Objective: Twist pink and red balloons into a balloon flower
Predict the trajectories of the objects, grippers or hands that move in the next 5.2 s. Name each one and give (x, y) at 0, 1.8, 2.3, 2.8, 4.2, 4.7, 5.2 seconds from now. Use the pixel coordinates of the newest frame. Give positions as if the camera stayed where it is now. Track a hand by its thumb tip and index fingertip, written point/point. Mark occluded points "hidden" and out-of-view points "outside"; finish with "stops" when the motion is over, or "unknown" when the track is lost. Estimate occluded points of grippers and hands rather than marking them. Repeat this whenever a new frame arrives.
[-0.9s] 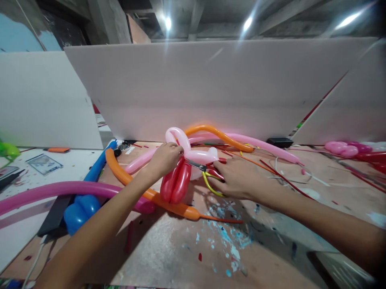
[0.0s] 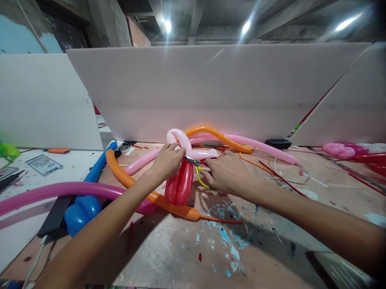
pink and red balloon flower: (182, 167) (164, 135) (170, 133) (168, 137) (172, 145) (179, 149) (180, 144)
scissors with yellow and red handles: (198, 168) (214, 196) stops
left hand: (179, 156)/(183, 154) (162, 141)/(164, 140) (172, 139)/(166, 131) (171, 139)/(165, 130) unknown

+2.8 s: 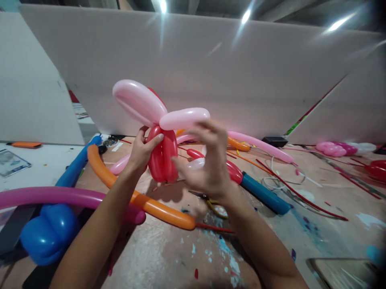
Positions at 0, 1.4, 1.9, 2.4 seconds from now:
pink and red balloon flower: (160, 132) (165, 144) (173, 148) (175, 143)
right hand: (181, 151)/(187, 123) (193, 130)/(189, 123) (185, 135)/(186, 129) (188, 134)/(187, 129)

